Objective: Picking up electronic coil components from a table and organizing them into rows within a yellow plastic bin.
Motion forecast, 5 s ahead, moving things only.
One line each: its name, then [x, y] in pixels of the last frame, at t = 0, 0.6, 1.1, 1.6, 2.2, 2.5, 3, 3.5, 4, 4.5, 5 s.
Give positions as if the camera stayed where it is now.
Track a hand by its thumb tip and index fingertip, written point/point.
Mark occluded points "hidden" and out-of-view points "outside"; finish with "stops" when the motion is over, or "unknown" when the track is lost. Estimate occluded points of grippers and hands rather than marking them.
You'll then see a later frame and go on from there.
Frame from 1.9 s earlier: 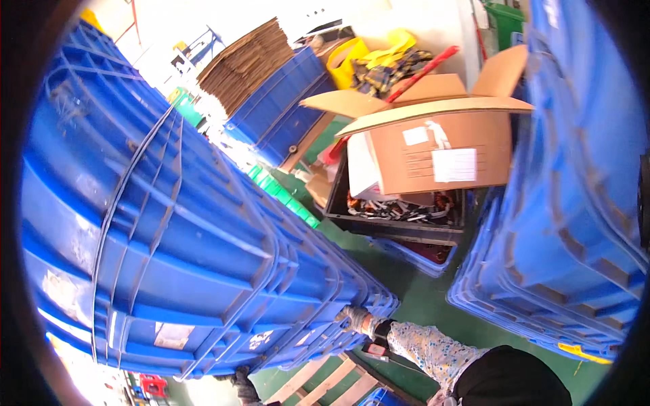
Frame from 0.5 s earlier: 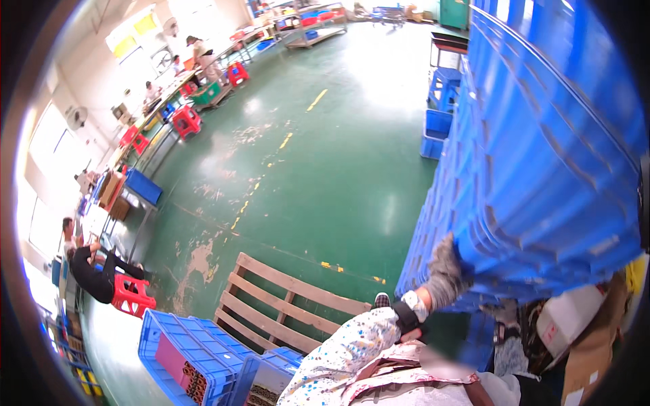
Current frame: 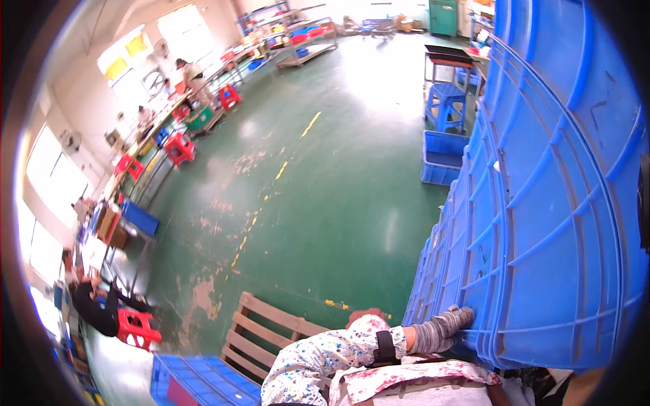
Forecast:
tall stack of blue crates: [528, 244] [525, 263] [524, 231] [524, 231] [524, 231] [524, 231] [524, 231] [524, 231] [524, 231] [524, 231] [545, 245]
green plastic bin: hidden [485, 165] [485, 165] [485, 165] [500, 156] [504, 165] [473, 169] [446, 154] [421, 188] [416, 190] [433, 185]
left hand: [469, 332]/[471, 322] [411, 237]/[430, 230] [360, 155]/[371, 148] [361, 116]/[364, 115] [411, 85]/[415, 85] [417, 79]/[420, 81] [442, 76]/[444, 78] [456, 84]/[460, 87] [470, 93]/[473, 96] [506, 113]/[507, 121] [576, 160]/[577, 178]
right hand: [489, 342]/[483, 339] [424, 334]/[428, 332] [415, 208]/[417, 207] [439, 159]/[440, 159] [491, 157]/[500, 163] [495, 161]/[509, 171] [456, 159]/[465, 166] [432, 137]/[436, 144] [418, 168]/[414, 179] [416, 173]/[410, 185] [498, 137]/[492, 151]

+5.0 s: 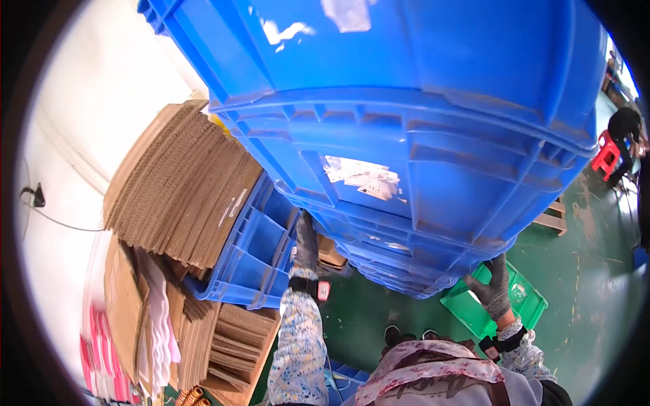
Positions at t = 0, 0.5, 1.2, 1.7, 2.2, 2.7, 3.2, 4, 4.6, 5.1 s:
tall stack of blue crates: [406, 162] [411, 170] [392, 170] [397, 176] [379, 177] [320, 215] [339, 215] [324, 284] [237, 229] [178, 162]
left hand: [298, 220]/[309, 206] [302, 204]/[317, 196] [314, 265]/[309, 251] [323, 294]/[317, 279] [277, 281]/[260, 259] [209, 251]/[226, 233] [232, 252]/[246, 242] [252, 378]/[245, 350] [214, 341]/[207, 323] [214, 366]/[203, 347]
right hand: [465, 277]/[489, 243] [441, 258]/[488, 229] [472, 243]/[490, 211] [480, 255]/[493, 217] [451, 277]/[482, 237] [353, 360]/[384, 327] [346, 351]/[394, 326] [412, 381]/[442, 342] [382, 397]/[381, 359] [408, 389]/[386, 378]

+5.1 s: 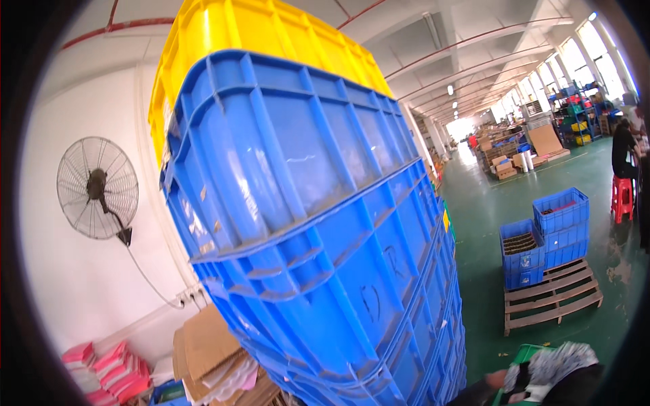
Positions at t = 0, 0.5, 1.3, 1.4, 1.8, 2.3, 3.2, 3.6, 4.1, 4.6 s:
tall stack of blue crates: [335, 274] [363, 265] stops
yellow plastic bin: [264, 46] [290, 45] [295, 39] [291, 42] [286, 44] [348, 41] [571, 113] [619, 314] hidden hidden
left hand: [303, 404]/[291, 396] outside outside outside outside outside unknown
right hand: outside [494, 126]/[496, 128] [410, 85]/[398, 96] [407, 85]/[395, 96] [406, 69]/[396, 76] [461, 50]/[446, 50] [610, 152]/[601, 146] [622, 298]/[619, 276] unknown

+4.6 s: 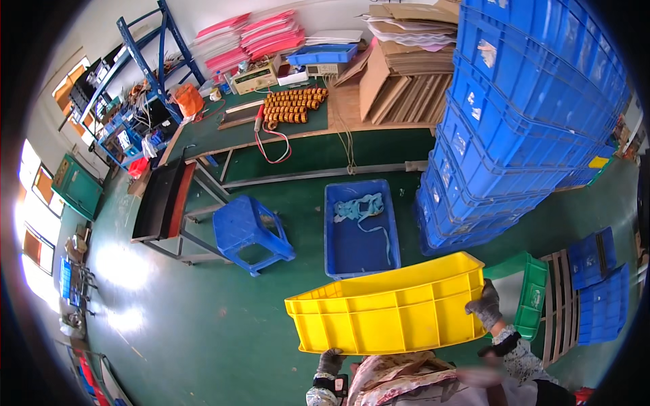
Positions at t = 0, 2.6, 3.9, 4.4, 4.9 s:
yellow plastic bin: [388, 308] [364, 243] [384, 223] [384, 223] [393, 215]
left hand: [337, 351]/[337, 346] [369, 311]/[366, 315] [207, 253]/[218, 253] [215, 137]/[219, 139] [245, 141]/[251, 119]
right hand: [465, 306]/[475, 285] [401, 232]/[405, 233] [297, 185]/[298, 188] [342, 205]/[347, 208] [347, 208]/[350, 211]

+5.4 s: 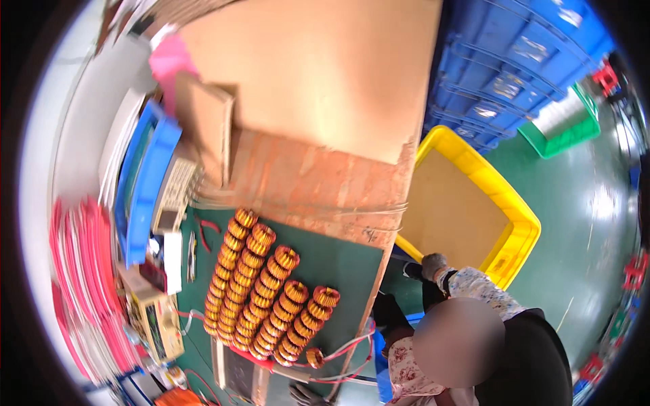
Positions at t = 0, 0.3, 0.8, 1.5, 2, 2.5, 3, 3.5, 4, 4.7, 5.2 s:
yellow plastic bin: [462, 211] [456, 213] [455, 212] [455, 212] [459, 231] [459, 229] [463, 227] [466, 249] stops
left hand: [332, 388]/[295, 378] [317, 371]/[283, 353] [317, 353]/[289, 333] [335, 377]/[307, 369] [336, 398]/[311, 389] [335, 394]/[310, 386] [335, 395]/[313, 390] [336, 396]/[312, 389] outside/[330, 389] [348, 398]/[320, 390] outside
right hand: [424, 269]/[428, 266] [437, 268]/[441, 262] [408, 202]/[406, 197] [401, 217]/[401, 213] [404, 282]/[402, 273] [460, 290]/[462, 287] [471, 282]/[471, 278] [443, 309]/[444, 300] [430, 305]/[432, 298] [436, 277]/[432, 270] [520, 382]/[515, 366]

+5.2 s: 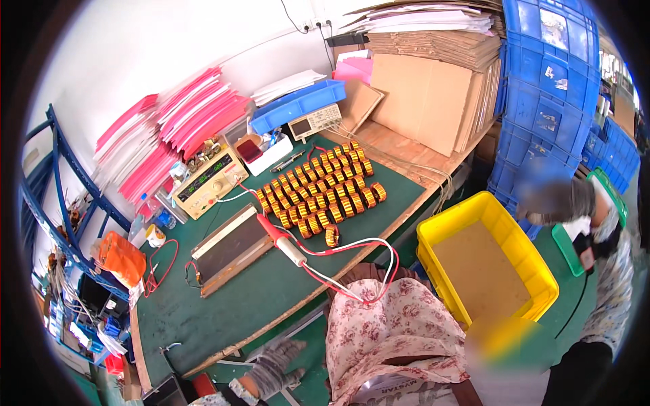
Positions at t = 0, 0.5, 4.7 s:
handful of copper coils: [368, 198] [361, 205] [435, 249]
left hand: [306, 371]/[306, 344] [309, 322]/[304, 296] unknown
right hand: [536, 224]/[525, 219] [372, 216]/[358, 193] [437, 252]/[438, 252]

